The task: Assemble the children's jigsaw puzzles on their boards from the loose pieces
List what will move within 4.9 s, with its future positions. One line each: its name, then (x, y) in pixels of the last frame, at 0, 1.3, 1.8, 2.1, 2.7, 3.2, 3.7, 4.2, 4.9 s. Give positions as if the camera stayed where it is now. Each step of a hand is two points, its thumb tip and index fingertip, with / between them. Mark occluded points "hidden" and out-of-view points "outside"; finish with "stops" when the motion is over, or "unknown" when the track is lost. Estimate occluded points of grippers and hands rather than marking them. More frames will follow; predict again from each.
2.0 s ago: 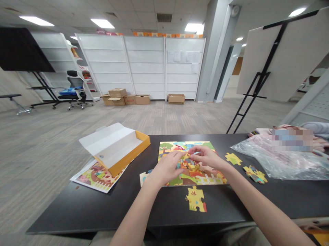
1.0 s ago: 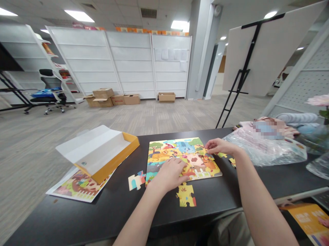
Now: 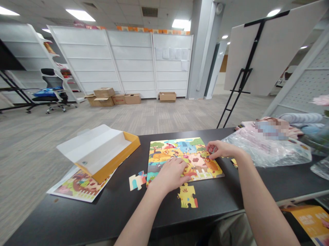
left hand: (191, 177)/(186, 171) (190, 176)/(193, 160) (188, 172)/(189, 167) (188, 172)/(188, 169) (183, 167)/(186, 161) (181, 168)/(185, 163) (187, 172)/(183, 161) stops
right hand: (209, 159)/(208, 153) (192, 163)/(191, 160) (198, 154)/(199, 151) (198, 153)/(198, 149) (189, 158)/(188, 153) (194, 160)/(191, 159) (191, 156)/(189, 156) (193, 158)/(193, 159) (199, 158)/(199, 155)

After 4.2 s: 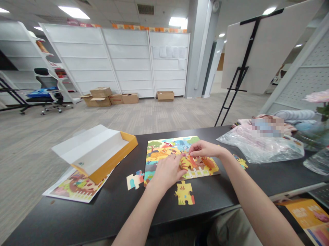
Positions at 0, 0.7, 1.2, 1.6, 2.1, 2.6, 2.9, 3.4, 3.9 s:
left hand: (185, 171)/(182, 159) (184, 169)/(182, 161) (186, 172)/(183, 168) (192, 179)/(189, 177) (198, 177)/(196, 174) (201, 175)/(200, 173) (200, 175)/(202, 173) (200, 178)/(202, 175) (188, 177)/(190, 173)
right hand: (190, 157)/(190, 158) (196, 156)/(196, 153) (187, 160)/(181, 155) (189, 155)/(185, 153) (197, 152)/(200, 153) (196, 152)/(199, 152) (197, 152)/(200, 152) (201, 149)/(201, 151) (206, 175)/(203, 172)

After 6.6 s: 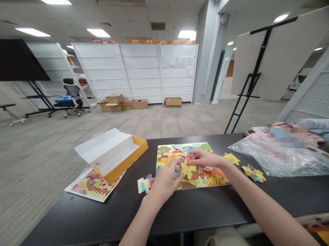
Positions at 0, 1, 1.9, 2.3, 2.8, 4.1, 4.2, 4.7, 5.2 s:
yellow puzzle piece with red corner: (187, 168) (194, 157) (193, 162) (194, 163) hidden hidden hidden hidden hidden
cream and teal puzzle piece: (145, 184) (145, 184) (145, 184) (145, 184) (145, 184) (145, 184) (145, 184) (145, 183) (158, 169)
left hand: (181, 175)/(182, 163) (178, 173)/(179, 174) (178, 173)/(179, 173) (191, 174)/(192, 171) (192, 175)/(192, 175) (187, 172)/(189, 167) (173, 172)/(175, 168) (142, 190)/(146, 174) (158, 169)/(160, 166)
right hand: (188, 163)/(189, 162) (193, 150)/(192, 149) (193, 164)/(190, 159) (195, 164)/(193, 160) (196, 150)/(195, 148) (194, 157)/(193, 158) (195, 155)/(194, 156) (194, 153)/(195, 156) (183, 162)/(182, 159)

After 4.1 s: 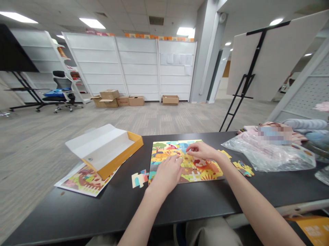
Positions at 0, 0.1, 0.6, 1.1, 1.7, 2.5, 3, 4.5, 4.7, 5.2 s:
animal picture puzzle board: (184, 161) (184, 161) (184, 161) (184, 161) (184, 161) (184, 161) (184, 161) (184, 162) (184, 162) (174, 166)
cream and teal puzzle piece: (140, 179) (140, 179) (137, 178) (150, 164) (169, 158) (171, 140) (171, 142) (161, 148) stops
left hand: (180, 167)/(183, 162) (167, 167)/(169, 163) (135, 185)/(140, 170) (152, 164)/(154, 161) (170, 155)/(165, 151) (167, 164)/(167, 163) (167, 164)/(167, 164) (158, 161)/(156, 153) (159, 161)/(156, 153) (150, 162)/(148, 155)
right hand: (188, 153)/(187, 154) (188, 151)/(188, 152) (188, 150)/(189, 152) (177, 158)/(176, 155) (176, 159)/(170, 150) (175, 142)/(175, 138) (175, 143)/(175, 140) (210, 143)/(206, 149) (210, 144)/(206, 151) (202, 149)/(200, 153)

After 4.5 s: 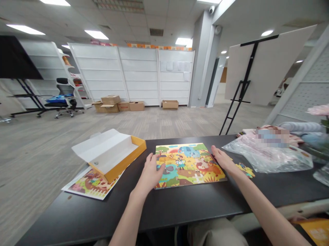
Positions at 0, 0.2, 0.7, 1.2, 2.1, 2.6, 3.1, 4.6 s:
animal picture puzzle board: (187, 164) (187, 165) (177, 168) stops
yellow and green puzzle piece: (226, 157) (226, 157) (226, 157) (221, 156) (174, 167) (179, 178) (176, 180) (177, 180)
left hand: (163, 163)/(160, 156) (164, 163)/(160, 156) (156, 164)/(152, 158) (151, 159)/(150, 155) (169, 168)/(169, 164) (161, 174)/(166, 173) (162, 192)/(165, 178) (165, 193)/(167, 178)
right hand: (212, 146)/(208, 152) (212, 147)/(208, 153) (204, 151)/(202, 155) (220, 159)/(224, 158) (175, 162)/(181, 161) (180, 175)/(181, 171) (177, 177)/(179, 173) (177, 178)/(181, 174)

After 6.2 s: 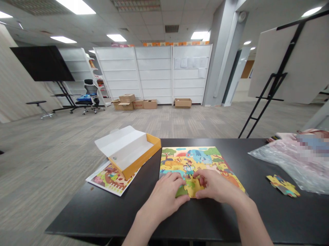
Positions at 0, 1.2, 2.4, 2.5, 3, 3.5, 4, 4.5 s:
yellow and green puzzle piece: (193, 187) (209, 191) (210, 189) (210, 189) (210, 189) (210, 189) hidden hidden
yellow and teal patterned puzzle piece: (283, 185) (283, 185) (283, 185) (283, 185) (280, 183) (199, 165) (188, 174) (193, 176)
left hand: (188, 200)/(187, 189) (201, 206)/(198, 190) (209, 197)/(210, 191) (209, 196)/(210, 190) (209, 198)/(210, 191) (175, 173)/(175, 169) (182, 180)/(182, 177) (184, 179)/(190, 175)
right hand: (198, 195)/(194, 180) (213, 181)/(212, 181) (232, 169)/(229, 172) (245, 171)/(243, 173) (282, 190)/(284, 186) (199, 168)/(201, 164) (189, 179)/(194, 174) (191, 181)/(190, 176)

